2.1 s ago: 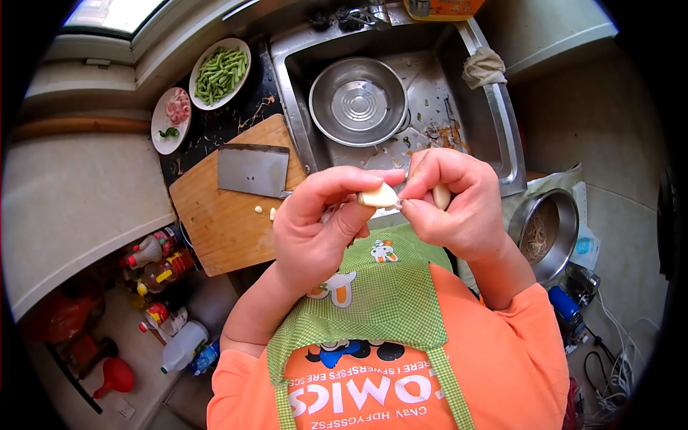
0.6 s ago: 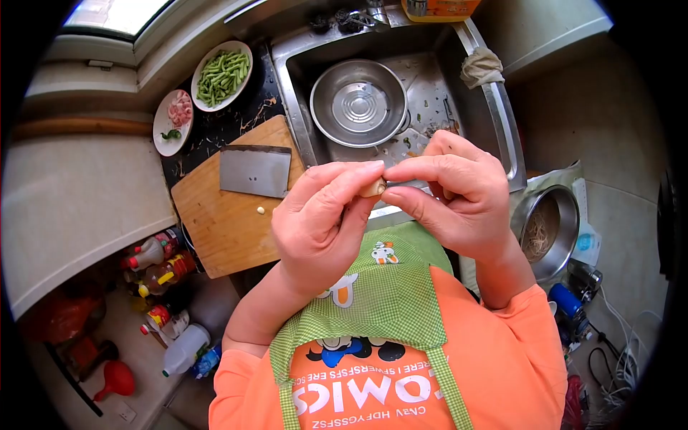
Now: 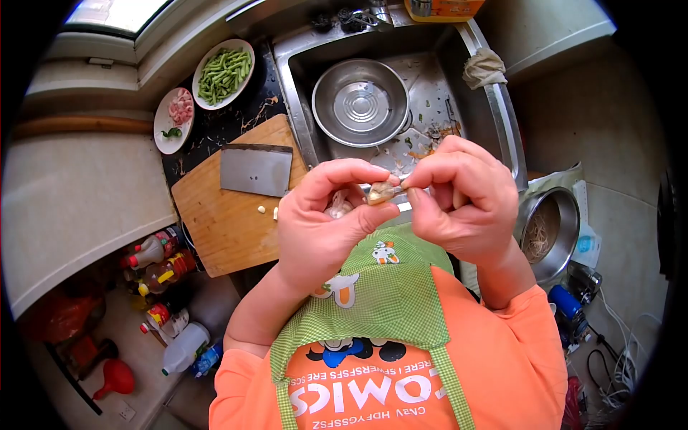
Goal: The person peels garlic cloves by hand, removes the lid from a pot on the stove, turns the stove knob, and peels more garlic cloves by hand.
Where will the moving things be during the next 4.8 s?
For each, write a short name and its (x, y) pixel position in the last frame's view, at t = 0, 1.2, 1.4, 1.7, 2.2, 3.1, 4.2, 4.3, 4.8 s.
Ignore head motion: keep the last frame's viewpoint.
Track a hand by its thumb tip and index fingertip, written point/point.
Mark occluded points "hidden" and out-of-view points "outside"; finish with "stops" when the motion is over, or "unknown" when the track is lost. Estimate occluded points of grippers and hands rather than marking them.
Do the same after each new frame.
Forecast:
plump garlic clove: (381, 193) (392, 189) (391, 197) (374, 181) (380, 183) (374, 184) (352, 188) (349, 188) (377, 188)
partial garlic bulb: (340, 204) hidden hidden (344, 203) (343, 204) (340, 207) (330, 195) (331, 195) (346, 198)
peeled garlic clove: (458, 198) (458, 192) (458, 192) (462, 193) (457, 193) (473, 196) (446, 178) (448, 180) (455, 197)
left hand: (389, 212)/(376, 170) (370, 195)/(386, 177) (386, 202)/(395, 183) (384, 203)/(383, 167) (365, 185)/(391, 157) (373, 197)/(380, 164) (370, 215)/(351, 160) (350, 237)/(353, 172) (367, 206)/(367, 168)
right hand: (412, 185)/(418, 184) (409, 191)/(411, 187) (416, 197)/(419, 192) (420, 199)/(426, 197) (409, 189)/(409, 173) (434, 201)/(441, 196) (396, 192)/(399, 176) (397, 198)/(399, 174) (404, 198)/(403, 177)

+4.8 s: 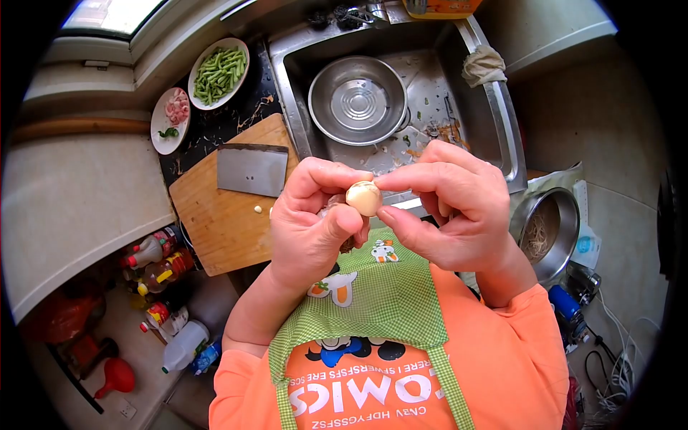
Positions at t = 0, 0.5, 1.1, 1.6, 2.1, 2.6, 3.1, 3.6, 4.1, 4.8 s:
plump garlic clove: (363, 198) (371, 196) (368, 200) (368, 206) (368, 199) (367, 196) (364, 187) (375, 195) (368, 186) (432, 160)
partial garlic bulb: (331, 209) (332, 213) (332, 214) (327, 216) (325, 216) (326, 210) (324, 209) (330, 207) (330, 203) (349, 162)
peeled garlic clove: (445, 207) hidden hidden (458, 201) (447, 203) (437, 204) (446, 197) (456, 190) (465, 182) hidden
left hand: (351, 218)/(354, 176) (364, 204)/(355, 187) (373, 205)/(348, 195) (355, 210)/(352, 191) (373, 215)/(355, 192) (370, 211)/(356, 190) (371, 205)/(347, 178) (375, 211)/(363, 181) (356, 198)/(353, 163) (357, 177)/(343, 132)
right hand: (392, 207)/(390, 187) (397, 210)/(391, 186) (407, 217)/(410, 211) (418, 195)/(420, 188) (393, 208)/(389, 191) (393, 206)/(390, 197) (395, 197)/(391, 181) (413, 181)/(419, 178) (424, 169)/(428, 158) (410, 152)/(402, 144)

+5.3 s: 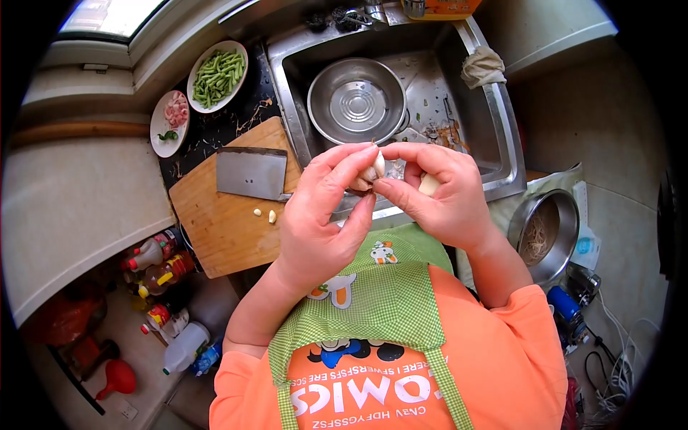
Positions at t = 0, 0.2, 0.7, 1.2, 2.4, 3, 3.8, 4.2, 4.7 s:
plump garlic clove: (429, 184) (423, 190) hidden hidden (414, 176) (410, 165) (423, 163) (416, 168) (428, 163)
partial garlic bulb: (365, 173) (371, 182) (370, 184) (343, 185) hidden (340, 189) hidden hidden (325, 199)
small garlic clove: hidden hidden hidden (379, 166) (373, 182) (370, 174) (363, 166) (366, 175) (333, 156)
left hand: (368, 198)/(373, 154) (374, 203)/(385, 159) (372, 205)/(377, 161) (346, 208)/(352, 157) (353, 187)/(366, 174) (373, 184)/(372, 161) (368, 172)/(364, 156) (369, 183)/(359, 169) (323, 160)/(334, 140)
right hand: (385, 186)/(390, 157) (384, 188)/(383, 163) (382, 180)/(378, 162) (399, 158)/(382, 162) (382, 184)/(378, 181) (387, 176)/(384, 174) (380, 169)/(385, 155) (384, 169)/(384, 164) (392, 170)/(390, 166)

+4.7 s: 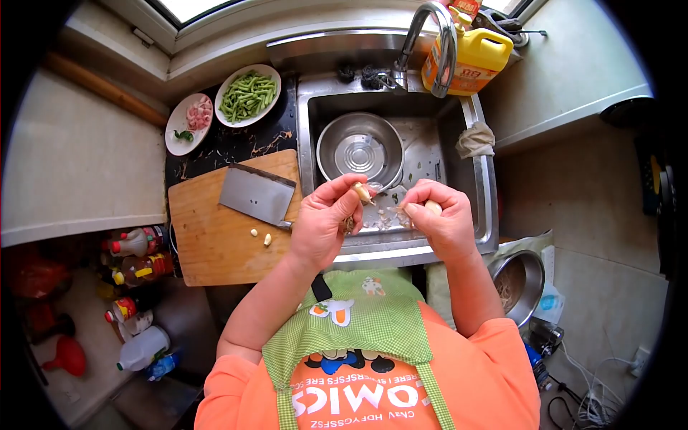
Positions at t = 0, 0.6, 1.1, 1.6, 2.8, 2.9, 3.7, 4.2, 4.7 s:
plump garlic clove: (432, 209) (425, 211) (425, 205) (450, 201) (429, 217) (431, 216) (441, 208) (424, 225) (429, 229)
partial garlic bulb: (348, 224) hidden hidden (358, 217) hidden hidden (348, 238) (352, 238) (355, 249)
small garlic clove: (362, 192) (387, 212) (390, 208) (381, 199) (391, 220) (390, 220) (371, 207) (378, 198) (380, 212)
left hand: (355, 193)/(365, 180) (383, 214)/(392, 199) (393, 215)/(399, 189) (375, 201)/(374, 189) (380, 225)/(387, 221) (378, 225)/(386, 219) (363, 213)/(376, 195) (373, 198)/(384, 187) (378, 213)/(381, 201)
right hand: (405, 210)/(405, 207) (400, 216)/(398, 212) (402, 211)/(401, 207) (420, 198)/(424, 192) (401, 220)/(399, 220) (403, 219)/(399, 219) (414, 203)/(412, 201) (395, 215)/(402, 201) (401, 224)/(402, 213)

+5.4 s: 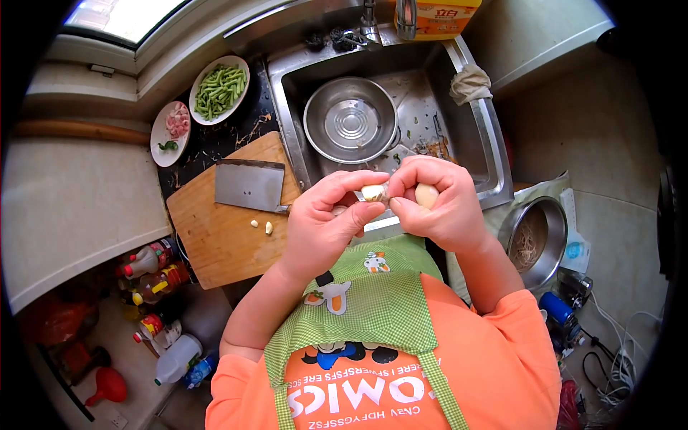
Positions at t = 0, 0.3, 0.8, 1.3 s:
plump garlic clove: (427, 196) (445, 190) (431, 191) (423, 193)
partial garlic bulb: (340, 213) (346, 238) hidden hidden
small garlic clove: (373, 192) (369, 189) (360, 179) (372, 190)
left hand: (377, 204)/(381, 177) (356, 188)/(379, 178) (360, 189)/(359, 162) (367, 189)/(374, 165)
right hand: (397, 202)/(398, 198) (417, 209)/(418, 202) (391, 191)/(399, 177) (389, 187)/(392, 182)

